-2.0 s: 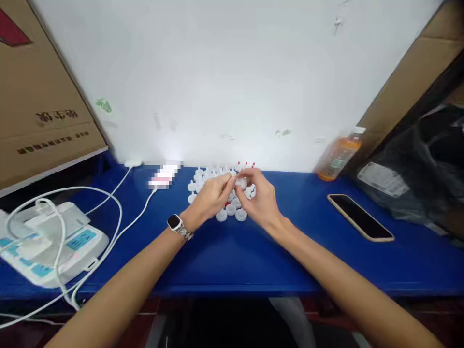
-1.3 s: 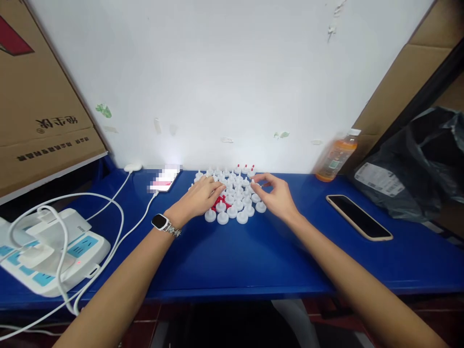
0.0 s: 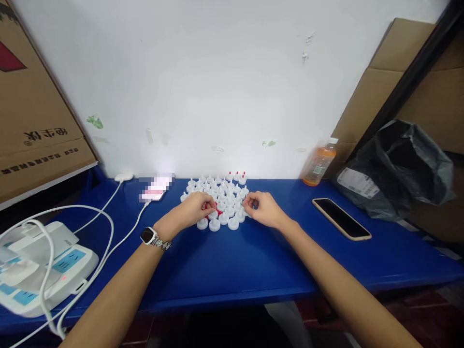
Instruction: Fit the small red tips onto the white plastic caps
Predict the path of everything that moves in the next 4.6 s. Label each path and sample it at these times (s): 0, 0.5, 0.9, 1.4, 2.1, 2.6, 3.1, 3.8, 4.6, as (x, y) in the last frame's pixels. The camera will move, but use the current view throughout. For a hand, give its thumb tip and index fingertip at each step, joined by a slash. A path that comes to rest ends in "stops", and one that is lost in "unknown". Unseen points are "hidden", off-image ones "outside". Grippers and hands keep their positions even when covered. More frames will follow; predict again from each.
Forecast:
white plastic cap: (246, 204) (244, 206) (248, 206) (246, 206) (257, 211) stops
white plastic cap: hidden hidden hidden hidden hidden (243, 176) (228, 198) (244, 186) (232, 184)
left hand: (217, 209)/(215, 212) (219, 221)/(216, 222) (219, 226)/(219, 227) (222, 221)/(221, 215) (222, 197)/(220, 200) (221, 192)/(222, 195) (226, 200)/(221, 200) (203, 179)/(200, 193) (211, 197)/(213, 200)
right hand: (249, 209)/(244, 208) (247, 208)/(243, 209) (250, 207)/(247, 208) (247, 208)/(242, 208) (247, 179)/(246, 179) (243, 175)/(242, 174) (227, 204)/(223, 198) (243, 186)/(241, 184) (232, 184)/(229, 184)

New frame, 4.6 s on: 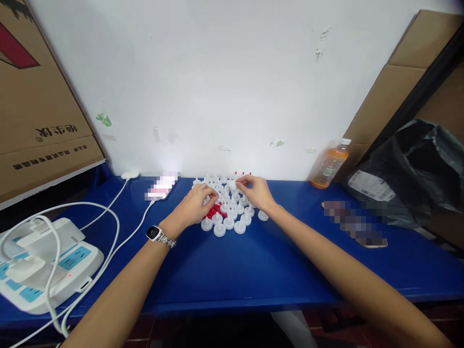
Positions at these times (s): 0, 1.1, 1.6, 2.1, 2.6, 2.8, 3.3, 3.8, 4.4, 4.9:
white plastic cap: hidden hidden (242, 173) (229, 197) (227, 188) (227, 184) (230, 194) (238, 183) (241, 184) hidden
left hand: (218, 197)/(220, 200) (226, 194)/(226, 199) (223, 195)/(224, 200) (224, 193)/(223, 199) (223, 181)/(220, 196) (223, 181)/(219, 195) (226, 192)/(222, 200) (216, 193)/(213, 197) (226, 202)/(228, 205) (220, 207)/(227, 208)
right hand: (239, 184)/(236, 184) (245, 176)/(246, 175) (243, 170)/(243, 170) (227, 201)/(224, 191) (229, 191)/(223, 188) (230, 190)/(224, 184) (226, 200)/(228, 177) (240, 184)/(238, 182) (243, 183)/(241, 184) (238, 187)/(233, 189)

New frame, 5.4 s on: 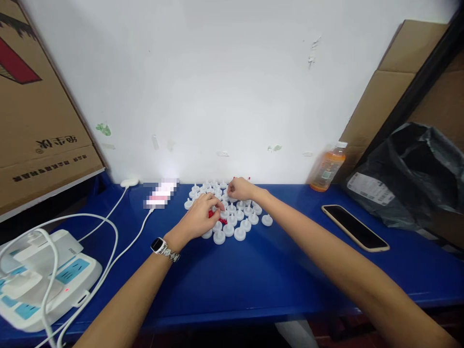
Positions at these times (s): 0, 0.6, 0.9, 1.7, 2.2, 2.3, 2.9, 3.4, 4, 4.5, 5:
white plastic cap: hidden hidden (237, 172) (229, 200) (248, 190) (245, 190) hidden hidden hidden hidden hidden
white plastic cap: hidden hidden hidden hidden hidden hidden hidden (249, 176) (230, 202) (248, 188) (238, 190)
left hand: (219, 209)/(224, 212) (218, 198)/(224, 199) (216, 198)/(221, 199) (227, 200)/(224, 211) (216, 206)/(215, 213) (218, 207)/(219, 212) (225, 206)/(227, 213) (242, 189)/(243, 198) (225, 203)/(222, 210) (213, 193)/(210, 205) (216, 206)/(214, 213)
right hand: (233, 195)/(229, 197) (236, 179)/(238, 178) (236, 173)/(235, 173) (227, 205)/(223, 198) (247, 188)/(247, 187) (243, 189)/(243, 189) (232, 188)/(234, 186) (249, 177)/(249, 177) (228, 207)/(227, 198) (249, 189)/(247, 184) (240, 188)/(238, 190)

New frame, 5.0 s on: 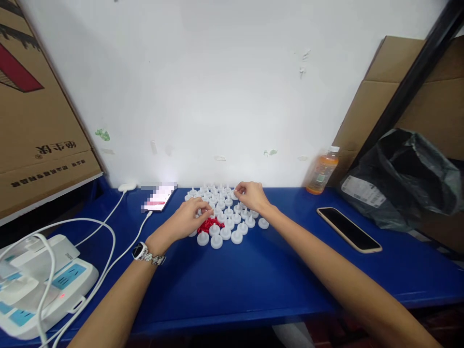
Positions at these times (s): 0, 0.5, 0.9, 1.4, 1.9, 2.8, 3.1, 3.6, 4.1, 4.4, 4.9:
white plastic cap: hidden hidden hidden hidden hidden (204, 239) (204, 239) (201, 249) (201, 250) (214, 246) (222, 239)
left hand: (214, 210)/(213, 217) (217, 222)/(213, 228) (222, 218)/(222, 213) (229, 220)/(230, 213) (246, 226)/(243, 204) (227, 201)/(225, 190) (197, 220)/(192, 227) (204, 243)/(203, 244) (203, 251)/(202, 250) (215, 252)/(216, 244) (225, 242)/(223, 240)
right hand: (238, 192)/(236, 194) (239, 198)/(235, 198) (240, 194)/(241, 191) (250, 178)/(244, 184) (243, 209)/(240, 197) (234, 197)/(232, 192) (214, 225)/(214, 221) (218, 225)/(214, 218) (208, 235)/(208, 235) (216, 228)/(216, 230) (221, 231)/(221, 235)

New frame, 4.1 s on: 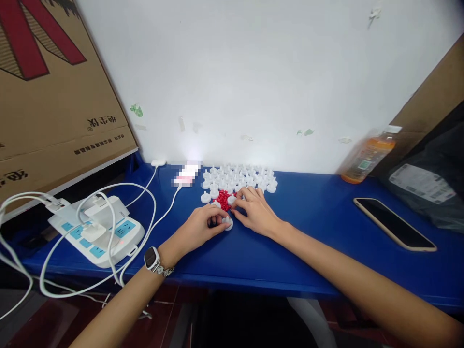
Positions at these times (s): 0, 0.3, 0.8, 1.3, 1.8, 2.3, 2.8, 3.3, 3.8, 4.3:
white plastic cap: (228, 223) (239, 221) (248, 215) (247, 216) (249, 215) (263, 205) hidden hidden hidden hidden
white plastic cap: hidden hidden hidden hidden hidden hidden hidden (219, 207) (222, 207) (244, 197)
left hand: (231, 224)/(229, 223) (241, 226)/(242, 220) (251, 219)/(248, 217) (253, 221)/(250, 217) (255, 222)/(250, 221) (253, 219)/(250, 208) (231, 217)/(229, 209) (222, 206)/(220, 213) (228, 209)/(225, 213) (249, 203)/(245, 201)
right hand: (234, 211)/(233, 211) (243, 204)/(242, 206) (248, 208)/(248, 211) (249, 211)/(252, 216) (253, 213)/(257, 220) (264, 203)/(263, 203) (244, 196)/(244, 199) (233, 212)/(231, 210) (236, 212)/(237, 214) (250, 186)/(248, 186)

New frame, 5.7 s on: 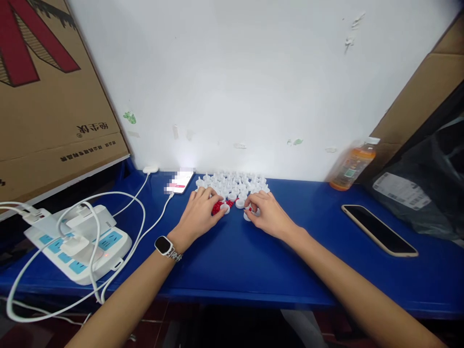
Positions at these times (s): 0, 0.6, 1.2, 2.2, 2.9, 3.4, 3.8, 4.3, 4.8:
white plastic cap: (249, 215) hidden hidden hidden hidden hidden (266, 211) stops
white plastic cap: (225, 208) (215, 200) (224, 215) (228, 218) (236, 219) (246, 214) hidden hidden hidden
left hand: (227, 207)/(224, 201) (214, 195)/(215, 196) (234, 218)/(232, 206) (235, 222)/(233, 199) (221, 205)/(222, 207) (202, 209)/(201, 206) (208, 210)/(207, 211) (211, 204)/(212, 206) (216, 204)/(217, 211)
right hand: (247, 210)/(245, 210) (224, 219)/(227, 216) (234, 204)/(230, 207) (230, 207)/(231, 214) (237, 211)/(238, 215) (234, 213)/(233, 209) (214, 223)/(215, 221) (224, 224)/(223, 221) (232, 203)/(229, 198)

